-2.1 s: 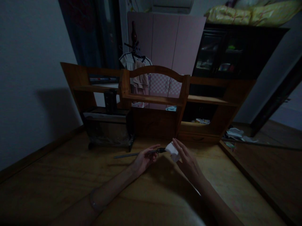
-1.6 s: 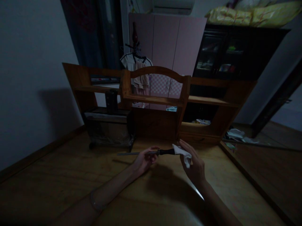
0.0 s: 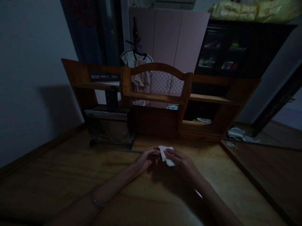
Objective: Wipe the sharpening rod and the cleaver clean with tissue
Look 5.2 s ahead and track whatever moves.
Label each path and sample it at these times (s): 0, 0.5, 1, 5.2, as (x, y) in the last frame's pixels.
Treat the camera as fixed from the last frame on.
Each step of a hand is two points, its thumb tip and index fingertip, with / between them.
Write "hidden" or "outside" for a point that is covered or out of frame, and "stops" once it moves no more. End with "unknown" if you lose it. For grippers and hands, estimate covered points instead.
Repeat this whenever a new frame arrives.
white tissue: (166, 154) (169, 158) (182, 155) (175, 158)
left hand: (157, 151)/(159, 149) (154, 151)/(157, 150) (156, 151)/(160, 150) (161, 152)/(155, 159)
right hand: (176, 163)/(166, 152) (180, 165)/(167, 154) (186, 151)/(180, 152) (181, 155)/(180, 155)

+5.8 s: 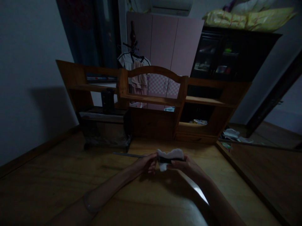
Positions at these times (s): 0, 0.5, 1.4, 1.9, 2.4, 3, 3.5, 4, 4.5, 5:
sharpening rod with black handle: (149, 157) (148, 157) (150, 160) (150, 160) (151, 161) (149, 158) (148, 157) (148, 158) (148, 159) (143, 156)
white tissue: (169, 157) (170, 157) (175, 154) (171, 160) (182, 159) (171, 157) (174, 157) (177, 157) (179, 151) (160, 152)
left hand: (157, 154)/(153, 163) (157, 156)/(155, 163) (159, 160)/(153, 164) (159, 159)/(153, 164) (158, 160)/(151, 166) (158, 157)/(154, 162) (157, 155)/(150, 162) (157, 156)/(152, 160) (159, 158)/(154, 163) (154, 152)/(150, 159)
right hand: (174, 162)/(170, 158) (174, 155)/(171, 159) (179, 149)/(175, 150) (177, 156)/(176, 160) (182, 151)/(181, 152) (178, 154)/(174, 153) unknown

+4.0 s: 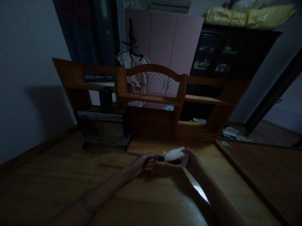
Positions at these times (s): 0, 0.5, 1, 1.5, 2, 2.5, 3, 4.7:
white tissue: (176, 156) (178, 149) (159, 151) (162, 151) (181, 152) (168, 161) (170, 160) (170, 159)
right hand: (182, 150)/(180, 150) (186, 148)/(183, 151) (165, 164)/(157, 154) (171, 163)/(161, 155) (185, 148)/(185, 159) (175, 155)/(172, 157) (176, 155)/(174, 157) (175, 154)/(171, 156)

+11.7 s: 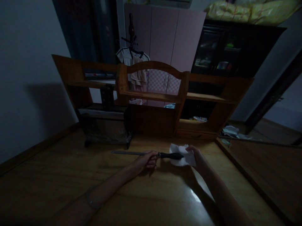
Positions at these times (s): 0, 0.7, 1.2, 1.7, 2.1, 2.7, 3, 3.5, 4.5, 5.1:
white tissue: (182, 155) (174, 156) (176, 154) (179, 148) (182, 142) (164, 145) (167, 145) (173, 143) (182, 143) (173, 143)
left hand: (158, 152)/(152, 158) (160, 154)/(158, 160) (160, 153)/(158, 160) (159, 150)/(156, 158) (156, 148)/(153, 154) (155, 147)/(153, 154) (156, 148)/(153, 154) (155, 148)/(153, 155) (155, 148)/(153, 155) (157, 151)/(154, 157)
right hand: (187, 149)/(184, 148) (181, 150)/(179, 152) (184, 149)/(184, 150) unknown

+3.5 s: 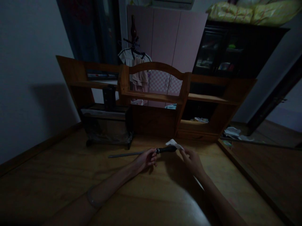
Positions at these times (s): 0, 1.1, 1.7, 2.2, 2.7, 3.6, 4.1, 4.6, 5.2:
white tissue: (174, 144) (183, 144) (174, 144) (161, 151) (167, 149) (162, 150) (164, 149) (167, 148) (168, 147)
right hand: (180, 153)/(177, 148) (193, 145)/(189, 143) (180, 151)/(174, 149) (174, 162)/(162, 153) (179, 158)/(167, 152) (177, 159)/(166, 150) (175, 161)/(165, 153) (178, 158)/(167, 151) (180, 157)/(169, 149)

